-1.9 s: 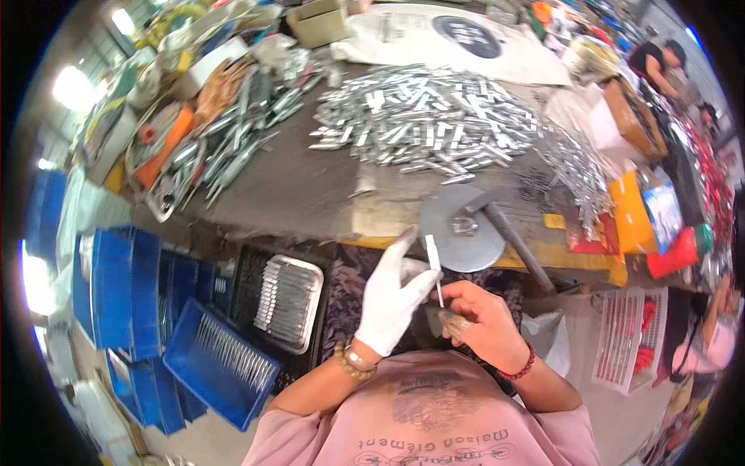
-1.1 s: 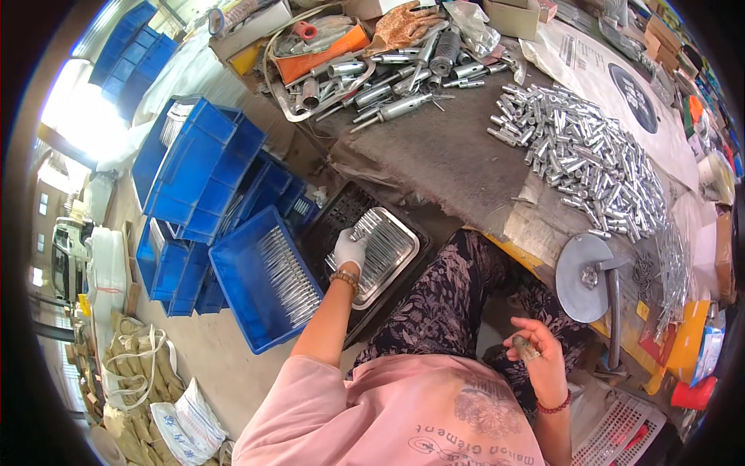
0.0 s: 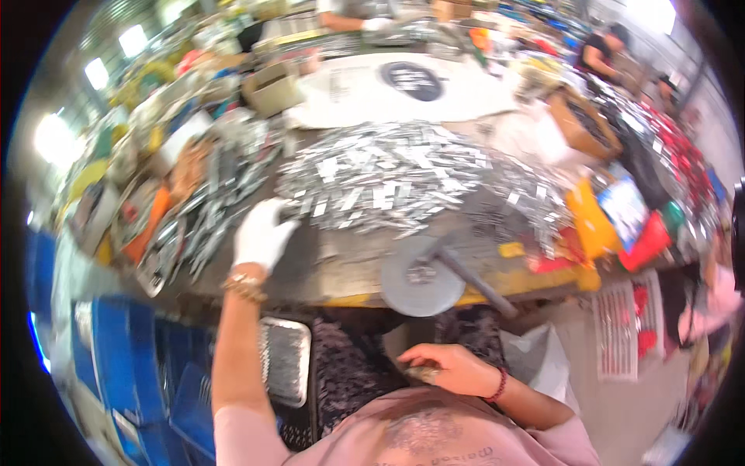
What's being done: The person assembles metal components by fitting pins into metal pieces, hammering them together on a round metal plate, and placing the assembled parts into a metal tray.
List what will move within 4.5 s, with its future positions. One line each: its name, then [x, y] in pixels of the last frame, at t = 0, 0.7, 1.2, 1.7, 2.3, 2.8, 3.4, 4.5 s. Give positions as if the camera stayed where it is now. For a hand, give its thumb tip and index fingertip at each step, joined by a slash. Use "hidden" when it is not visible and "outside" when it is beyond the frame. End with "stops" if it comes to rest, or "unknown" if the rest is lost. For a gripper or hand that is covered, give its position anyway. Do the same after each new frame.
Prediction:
silver metal sleeve: [291, 210] [396, 289] [403, 291] [403, 287] [403, 291] [402, 294] [405, 293] [399, 292]
thin silver rod: hidden [542, 234] [446, 287] [426, 290] [424, 292] [434, 291] [438, 289] hidden
left hand: [295, 223]/[286, 208] [394, 294]/[387, 286] [403, 297]/[399, 288] stops
right hand: [415, 375]/[403, 358] [542, 244]/[548, 221] [474, 305]/[463, 287] [453, 301]/[449, 294] [450, 297]/[443, 290] [514, 248]/[508, 237] [500, 251]/[499, 239] [417, 298]/[399, 269]

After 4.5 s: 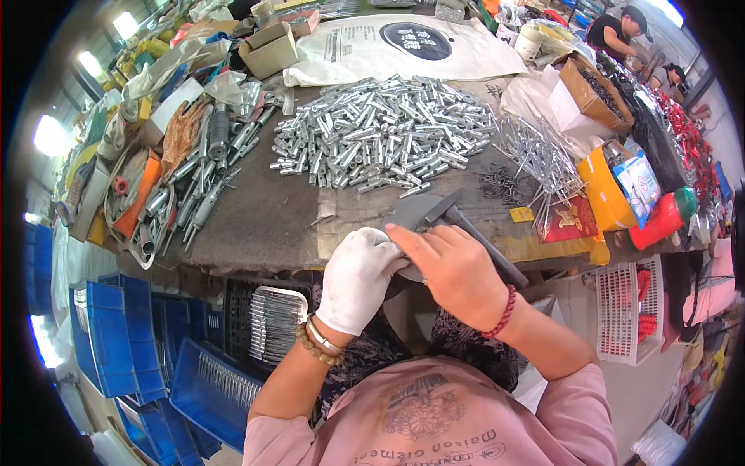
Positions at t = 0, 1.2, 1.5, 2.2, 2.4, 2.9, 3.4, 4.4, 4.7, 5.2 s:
silver metal sleeve: [399, 256] [405, 260] [406, 256] [302, 284] [267, 323] [263, 314] hidden hidden hidden hidden
thin silver rod: hidden [434, 270] [424, 291] [328, 315] hidden hidden hidden hidden hidden hidden
silver metal sleeve: hidden hidden hidden hidden hidden hidden hidden [340, 236] [375, 241] [401, 254]
thin silver rod: hidden hidden hidden hidden hidden hidden hidden [545, 198] [527, 211] [420, 254]
left hand: [400, 262]/[399, 251] [399, 269]/[401, 256] [396, 278]/[393, 247] [310, 297]/[287, 279] [279, 323]/[264, 318] [272, 313]/[257, 314] [237, 262]/[234, 258] [340, 237]/[342, 216] [375, 247]/[375, 233] [397, 264]/[393, 253]
right hand: [419, 263]/[399, 231] [463, 291]/[460, 274] [439, 320]/[435, 305] [424, 337]/[407, 304] [424, 331]/[405, 304] [429, 325]/[411, 303] [414, 338]/[401, 317] [541, 217]/[553, 192] [531, 232]/[530, 210] [448, 268]/[436, 253]

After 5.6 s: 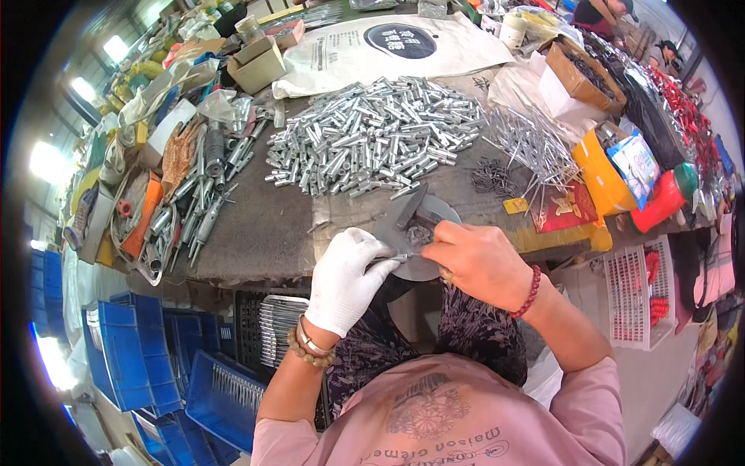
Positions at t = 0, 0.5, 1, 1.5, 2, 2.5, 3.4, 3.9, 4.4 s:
thin silver rod: [414, 255] [415, 255] [419, 258] [430, 256] [427, 256] [416, 259] hidden hidden hidden
right hand: [444, 264]/[441, 261] [441, 262]/[443, 262] [453, 254]/[443, 245] [506, 206]/[499, 201] [447, 245]/[435, 232] [422, 257]/[396, 222] [401, 267]/[385, 245] [406, 263]/[386, 239] [418, 256]/[385, 230]

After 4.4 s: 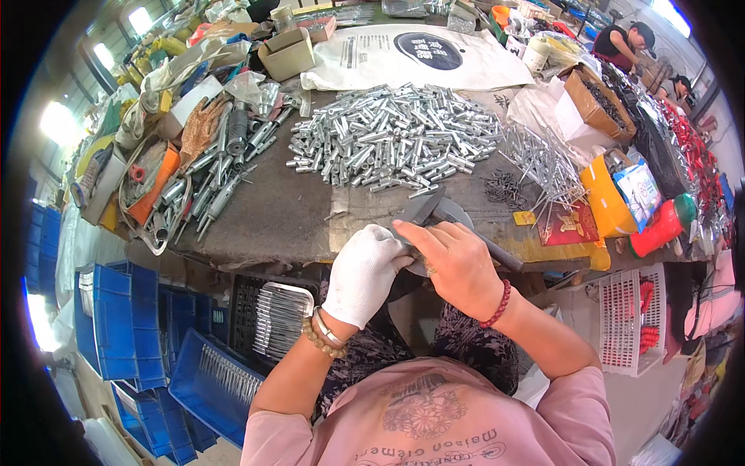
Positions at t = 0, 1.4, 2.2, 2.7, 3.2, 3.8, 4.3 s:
silver metal sleeve: [406, 250] [413, 256] [397, 270] [273, 328] [272, 314] hidden hidden
thin silver rod: hidden [443, 255] [408, 307] hidden hidden hidden hidden
left hand: [404, 261]/[403, 250] [406, 265]/[407, 252] [402, 292]/[380, 255] [280, 327]/[263, 323] [276, 315]/[261, 315] [359, 206]/[354, 193] [376, 195]/[367, 187]
right hand: [430, 254]/[403, 224] [484, 253]/[461, 227] [415, 337]/[409, 315] [420, 336]/[404, 307] [427, 332]/[413, 310] [409, 345]/[397, 325] [523, 264]/[524, 238]

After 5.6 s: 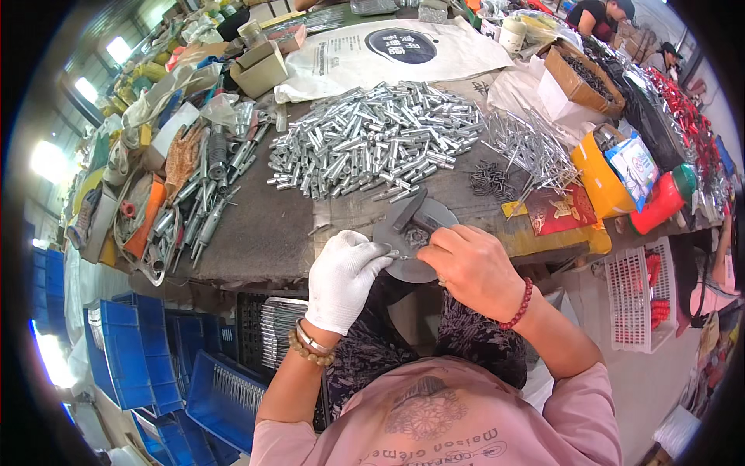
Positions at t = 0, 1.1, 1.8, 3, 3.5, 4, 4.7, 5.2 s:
dark-handled hammer: [434, 226] [434, 226] [434, 226] [434, 226] [434, 226] [434, 226] [441, 260] [457, 216]
silver metal sleeve: [391, 254] [390, 260] [386, 258] [389, 257] [380, 257] [372, 256] [393, 260] [396, 263]
thin silver rod: [409, 257] [425, 257] [410, 257] hidden hidden [400, 252] [421, 260] [422, 269]
left hand: [389, 262]/[384, 253] [385, 269]/[386, 258] [380, 269]/[378, 259] [392, 267]/[387, 257] [359, 266]/[361, 261] [365, 266]/[361, 260] [391, 268]/[387, 258] [393, 269]/[392, 257]
right hand: [441, 265]/[434, 262] [510, 208]/[503, 195] [460, 221]/[457, 205] [405, 263]/[377, 234] [378, 268]/[358, 241] [432, 238]/[432, 226] [468, 278]/[434, 249] [451, 287]/[443, 271]

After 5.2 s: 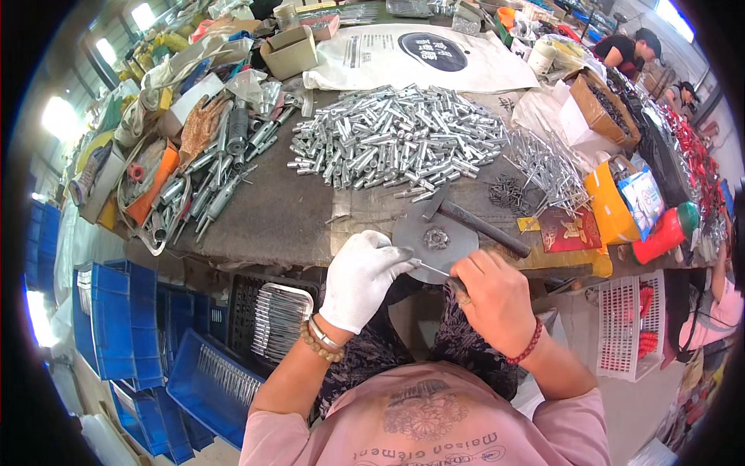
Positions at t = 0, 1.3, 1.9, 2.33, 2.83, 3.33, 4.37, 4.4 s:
silver metal sleeve: [411, 261] [268, 326] hidden hidden hidden hidden hidden hidden
silver metal sleeve: hidden hidden hidden hidden [315, 176] [404, 240] [408, 252] [408, 252]
thin silver rod: hidden hidden hidden hidden hidden [544, 219] [432, 254] [433, 255]
left hand: [406, 267]/[407, 255] [273, 326]/[259, 327] [235, 299]/[231, 299] [347, 202]/[334, 181] [321, 184]/[317, 171] [402, 250]/[405, 238] [403, 261]/[403, 249] [403, 262]/[403, 250]
right hand: [461, 291]/[458, 274] [430, 329]/[414, 310] [431, 326]/[417, 308] [425, 343]/[410, 321] [520, 253]/[519, 236] [545, 241]/[551, 228] [461, 267]/[455, 258] [461, 267]/[455, 259]

